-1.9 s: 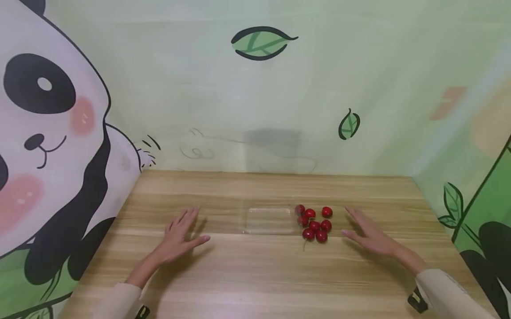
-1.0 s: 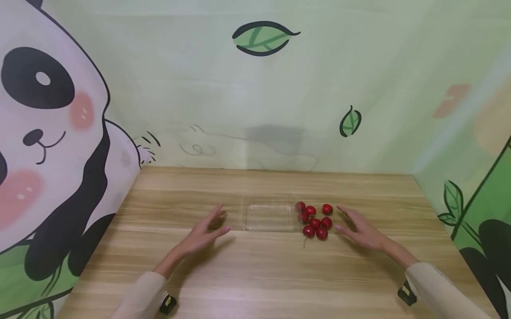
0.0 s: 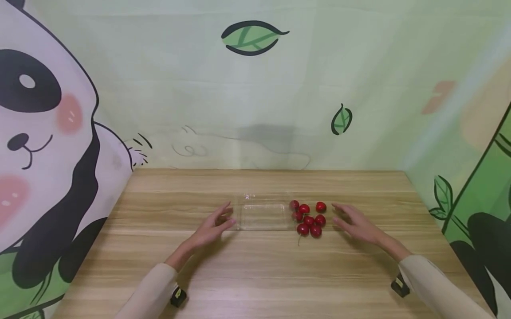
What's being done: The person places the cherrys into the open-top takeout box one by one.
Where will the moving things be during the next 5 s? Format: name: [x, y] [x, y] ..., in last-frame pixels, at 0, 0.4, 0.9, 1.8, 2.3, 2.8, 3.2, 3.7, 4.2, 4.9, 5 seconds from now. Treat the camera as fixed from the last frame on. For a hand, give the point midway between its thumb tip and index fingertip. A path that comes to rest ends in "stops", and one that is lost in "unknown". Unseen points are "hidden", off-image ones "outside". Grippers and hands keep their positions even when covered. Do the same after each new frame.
red cherry: [321, 207] [321, 207] [321, 207] [319, 208] [319, 208] [314, 196] [296, 194] [269, 207] [263, 221] stops
right hand: [324, 207] [324, 203] [315, 198] [308, 204] [311, 200] [313, 191] [297, 190] [272, 202] [264, 214] stops

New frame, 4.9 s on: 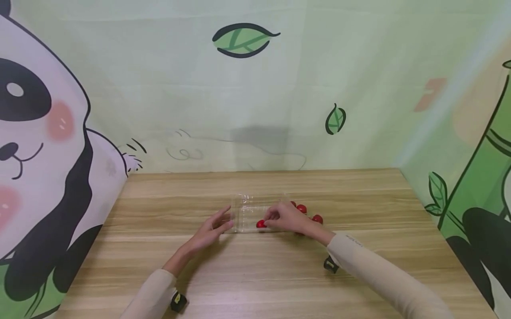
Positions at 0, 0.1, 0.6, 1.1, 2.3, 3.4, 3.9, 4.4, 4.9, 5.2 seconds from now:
red cherry: [317, 220] [317, 220] [317, 220] [317, 220] [319, 225] [322, 217] [312, 209] [290, 209] [281, 215] [279, 217]
right hand: [261, 219] [263, 218] [277, 211] [298, 206] [302, 213] [312, 205] [308, 199] [288, 200] [276, 209] [274, 212]

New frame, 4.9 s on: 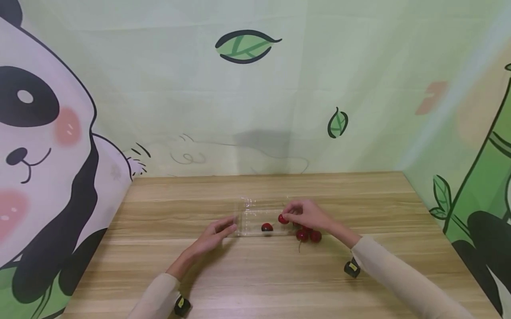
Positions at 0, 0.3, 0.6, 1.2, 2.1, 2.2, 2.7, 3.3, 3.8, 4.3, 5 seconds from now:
red cherry: [283, 218] [282, 221] [281, 225] stops
red cherry: [304, 214] [304, 214] [304, 214] [304, 214] [304, 214] [304, 214] [303, 212] [301, 209] [301, 209] [304, 208] [301, 201]
right hand: [279, 212] [276, 215] [275, 220] [276, 220] [300, 207] [301, 210] [300, 216] [298, 215] [300, 211] [303, 209] [301, 203]

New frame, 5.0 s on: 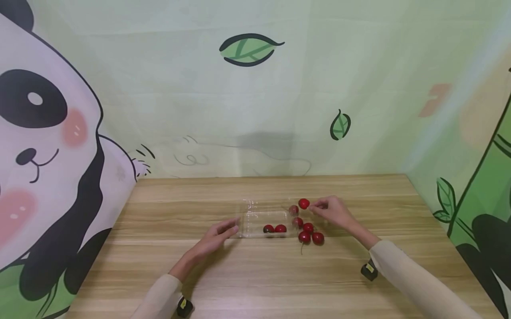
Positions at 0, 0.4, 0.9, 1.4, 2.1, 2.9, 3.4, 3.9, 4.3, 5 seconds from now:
red cherry: [303, 203] [297, 201] [284, 205] [275, 212] [274, 220] [282, 218] stops
right hand: [303, 205] [298, 203] [285, 207] [277, 212] [274, 218] [280, 213] [293, 211] [306, 216] [309, 222] [309, 226]

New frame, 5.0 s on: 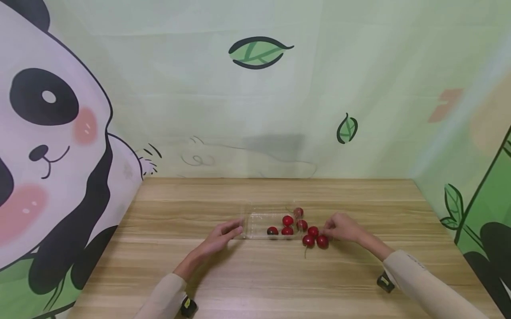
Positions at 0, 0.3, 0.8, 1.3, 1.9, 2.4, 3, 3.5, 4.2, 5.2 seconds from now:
red cherry: [313, 231] [316, 232] [317, 222] [307, 213] [284, 214] [275, 218] [273, 223] [277, 226] stops
right hand: [314, 229] [314, 225] [315, 216] [307, 209] [287, 209] [277, 213] [273, 218] [275, 218] [297, 214] [321, 228]

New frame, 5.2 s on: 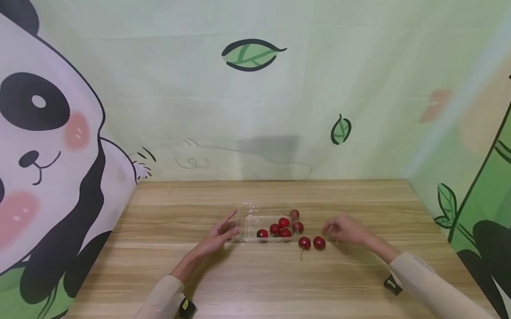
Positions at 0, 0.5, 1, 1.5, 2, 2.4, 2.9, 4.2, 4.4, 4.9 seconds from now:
red cherry: [319, 243] [316, 241] [315, 227] [296, 215] [276, 220] [273, 230] [272, 233] stops
right hand: [317, 229] [313, 234] [313, 223] [297, 212] [279, 218] [275, 226] [275, 229] [300, 216] [300, 215] [303, 226]

